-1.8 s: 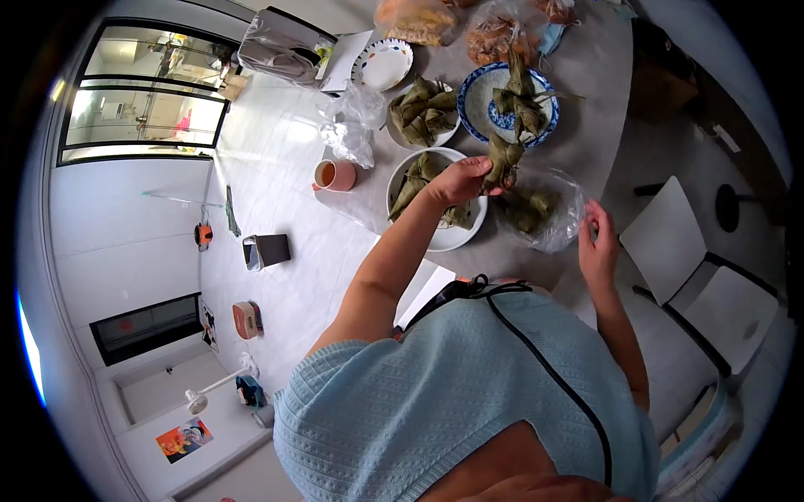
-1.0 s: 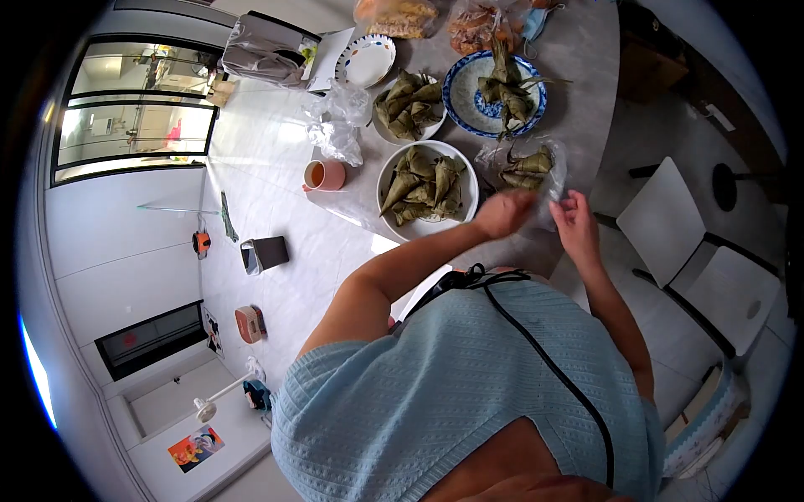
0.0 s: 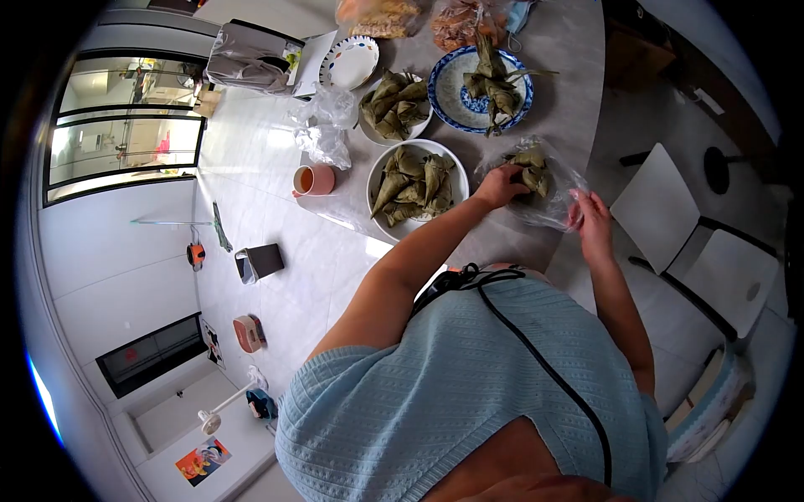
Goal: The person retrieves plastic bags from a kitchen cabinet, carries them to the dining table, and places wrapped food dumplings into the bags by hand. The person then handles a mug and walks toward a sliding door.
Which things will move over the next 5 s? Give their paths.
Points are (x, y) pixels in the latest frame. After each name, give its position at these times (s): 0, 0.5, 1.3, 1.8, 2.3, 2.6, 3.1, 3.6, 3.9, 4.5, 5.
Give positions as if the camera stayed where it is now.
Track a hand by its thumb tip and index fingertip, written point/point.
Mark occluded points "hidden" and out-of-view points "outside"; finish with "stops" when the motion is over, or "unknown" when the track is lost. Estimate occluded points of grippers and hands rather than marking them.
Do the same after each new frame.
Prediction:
clear plastic bag: (534, 181) (535, 182) (547, 174) stops
leaf-wrapped dumpling: (502, 99) (502, 99) (497, 90) (485, 94) (463, 105) (461, 111) (462, 115) (473, 109) (476, 114) (479, 111) (544, 182)
left hand: (525, 192)/(523, 172) (514, 207)/(513, 192) (503, 112)/(505, 95) (467, 94)/(467, 90) (445, 103)/(450, 103) (444, 109)/(443, 112) (444, 111)/(443, 113) (459, 106)/(455, 108) (462, 109)/(460, 108) (456, 118)/(457, 118) (521, 186)/(521, 174)
right hand: (580, 193)/(575, 198) (584, 189)/(578, 193) (607, 191)/(606, 181) (603, 239)/(601, 231) (649, 277)/(655, 249) unknown

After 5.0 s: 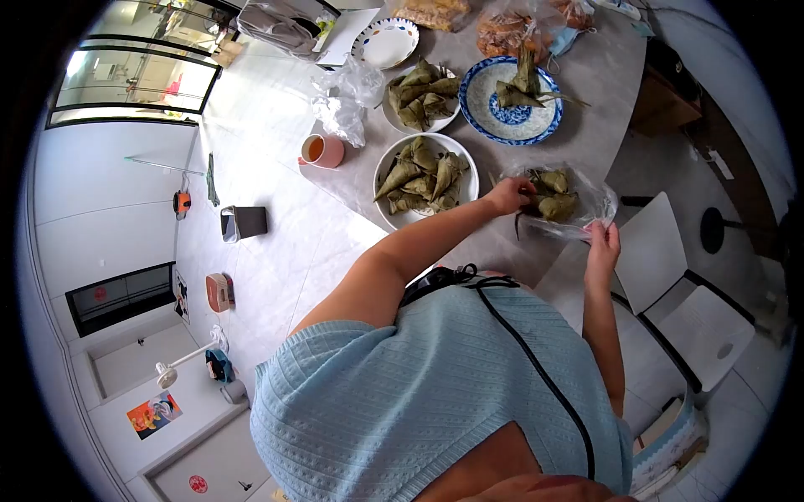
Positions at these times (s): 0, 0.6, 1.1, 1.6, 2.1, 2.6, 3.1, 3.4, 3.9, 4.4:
bunch of leaf-wrapped dumplings: (521, 85) (521, 85) (521, 85) (521, 85) (529, 87) (522, 85) (518, 85) (466, 116) (431, 157) (431, 157)
left hand: (529, 203)/(532, 192) (538, 221)/(542, 193) (438, 165)/(419, 150) (477, 130)/(468, 111) (517, 94)/(527, 78) (518, 68)/(519, 73) (528, 82)/(513, 82) (475, 128)/(475, 120) (420, 216)/(415, 197) (533, 216)/(538, 203)
right hand: (600, 221)/(594, 224) (591, 222)/(584, 225) (589, 221)/(582, 223) (588, 225)/(582, 226) (590, 245)/(602, 232) (594, 238)/(607, 226) (593, 239)/(604, 228) (588, 232)/(599, 222) (580, 225)/(577, 220) (582, 235)/(576, 232)

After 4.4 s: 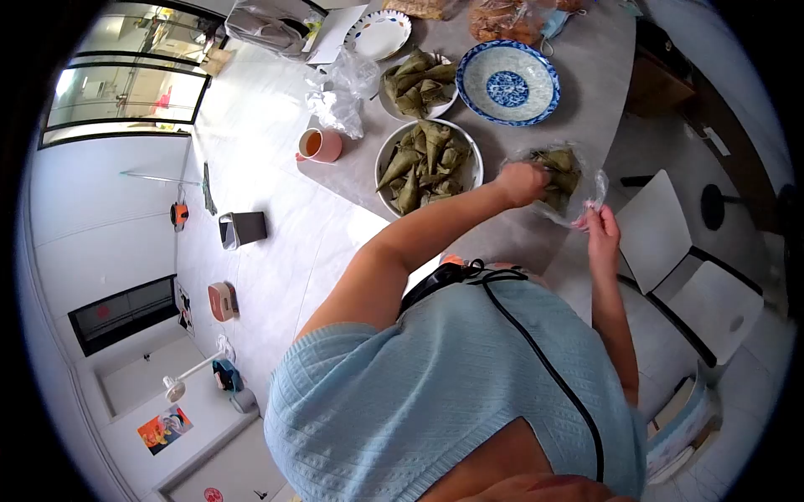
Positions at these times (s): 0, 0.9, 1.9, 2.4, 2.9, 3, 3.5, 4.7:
clear plastic bag: (559, 183) (550, 183) (570, 188) (541, 203) (544, 204) (544, 207) (550, 223) (541, 207)
leaf-wrapped dumpling: (550, 195) (451, 182) hidden hidden hidden hidden hidden hidden
bunch of leaf-wrapped dumplings: (560, 167) (560, 167) (563, 181) (546, 198) (555, 197) (553, 197) (475, 141) (411, 165)
left hand: (540, 194)/(544, 182) (450, 173)/(432, 163) (551, 185)/(571, 166) (543, 218)/(558, 189) (545, 216)/(562, 178) (543, 215)/(561, 177) (480, 156)/(469, 119) (397, 175)/(387, 165)
right hand: (592, 209)/(585, 207) (592, 208)/(586, 214) (594, 221)/(595, 213) (572, 204)/(573, 197) (579, 201)/(572, 203) (574, 203)/(570, 206) (586, 215)/(586, 214) (589, 214)/(589, 206)

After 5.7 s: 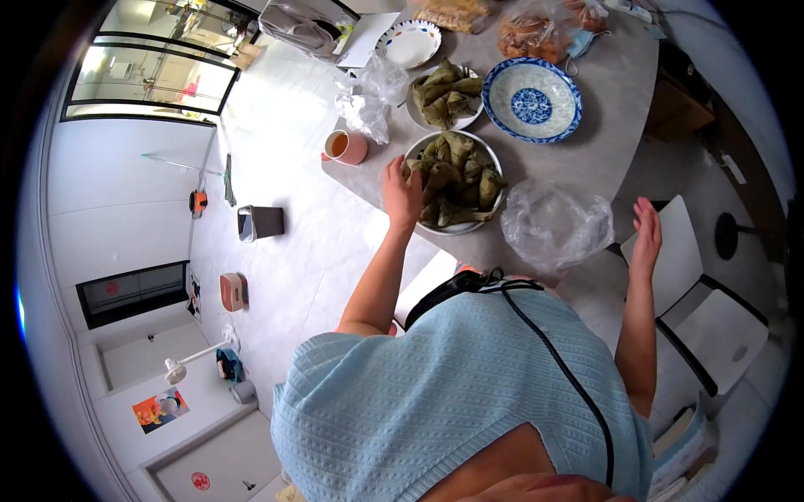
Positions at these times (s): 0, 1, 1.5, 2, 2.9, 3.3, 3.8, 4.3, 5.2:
leaf-wrapped dumpling: hidden hidden hidden hidden (417, 176) (418, 168) (451, 142) (518, 123) (525, 118)
left hand: (415, 171)/(402, 158) (399, 193)/(398, 191) (436, 200)/(422, 193) (435, 196)/(426, 191) (426, 205)/(419, 197) (404, 185)/(415, 186) (434, 149)/(439, 150) (501, 128)/(497, 125) (471, 153)/(460, 136)
right hand: (649, 212)/(644, 200) (616, 231)/(617, 225) (617, 231)/(615, 225) (617, 234)/(615, 228) (615, 233)/(613, 226) (616, 231)/(614, 224) (615, 233)/(614, 225) stops

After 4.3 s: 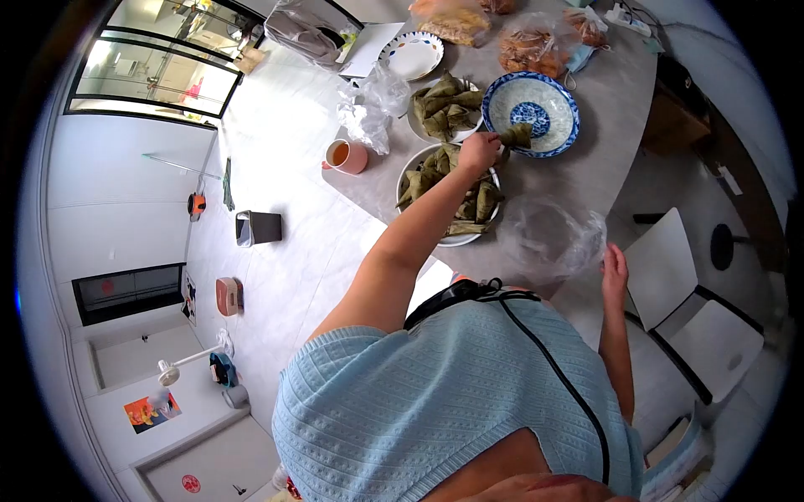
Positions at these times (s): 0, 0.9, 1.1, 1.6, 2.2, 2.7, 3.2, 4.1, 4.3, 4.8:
leaf-wrapped dumpling: hidden (462, 160) (464, 155) (506, 127) (497, 122) stops
leaf-wrapped dumpling: hidden hidden hidden hidden (476, 175) (535, 139) (558, 124) stops
leaf-wrapped dumpling: hidden hidden hidden (486, 200) (486, 200) (486, 200) (486, 204) (520, 105) (534, 109) (530, 103)
left hand: (499, 141)/(496, 138) (469, 165)/(459, 148) (461, 154)/(457, 140) (494, 123)/(493, 113) (477, 175)/(469, 160) (533, 135)/(526, 125) (496, 193)/(482, 180) (525, 97)/(509, 91) (525, 100)/(509, 96) (482, 170)/(472, 167)
right hand: (610, 251)/(611, 244) (606, 250)/(606, 242) (608, 256)/(609, 248) (611, 265)/(612, 258) (605, 256)/(606, 247) (604, 267)/(607, 258) (601, 274)/(604, 267) (603, 277)/(606, 269) (603, 284)/(606, 277) (598, 280)/(602, 272)

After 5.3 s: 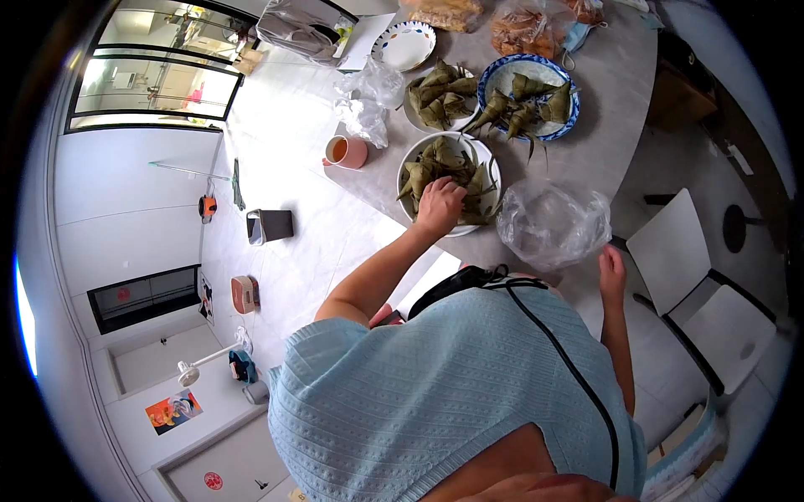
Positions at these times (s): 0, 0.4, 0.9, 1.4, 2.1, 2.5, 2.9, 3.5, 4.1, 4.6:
pink mug: (345, 152) (345, 152) (345, 152) (345, 152) (345, 152) (343, 151) (321, 150) (195, 137) (153, 185) (142, 201)
leaf-wrapped dumpling: (416, 177) (421, 174) (405, 161) (419, 173) (419, 173) (419, 173) (419, 173) hidden hidden hidden
left hand: (462, 205)/(462, 192) (430, 186)/(416, 164) (412, 169)/(394, 152) (450, 191)/(440, 177) (324, 161)/(315, 160) (328, 153)/(331, 165) (305, 151)/(309, 161) (182, 138)/(179, 151) (139, 202)/(146, 188) (125, 227)/(136, 204)
right hand: (603, 255)/(606, 246) (602, 255)/(605, 244) (599, 253)/(602, 244) (601, 253)/(602, 244) (610, 248)/(612, 239) (572, 274)/(581, 273) (510, 280)/(518, 280) (511, 265)/(523, 267) (519, 269)/(537, 271) (508, 262)/(528, 267)

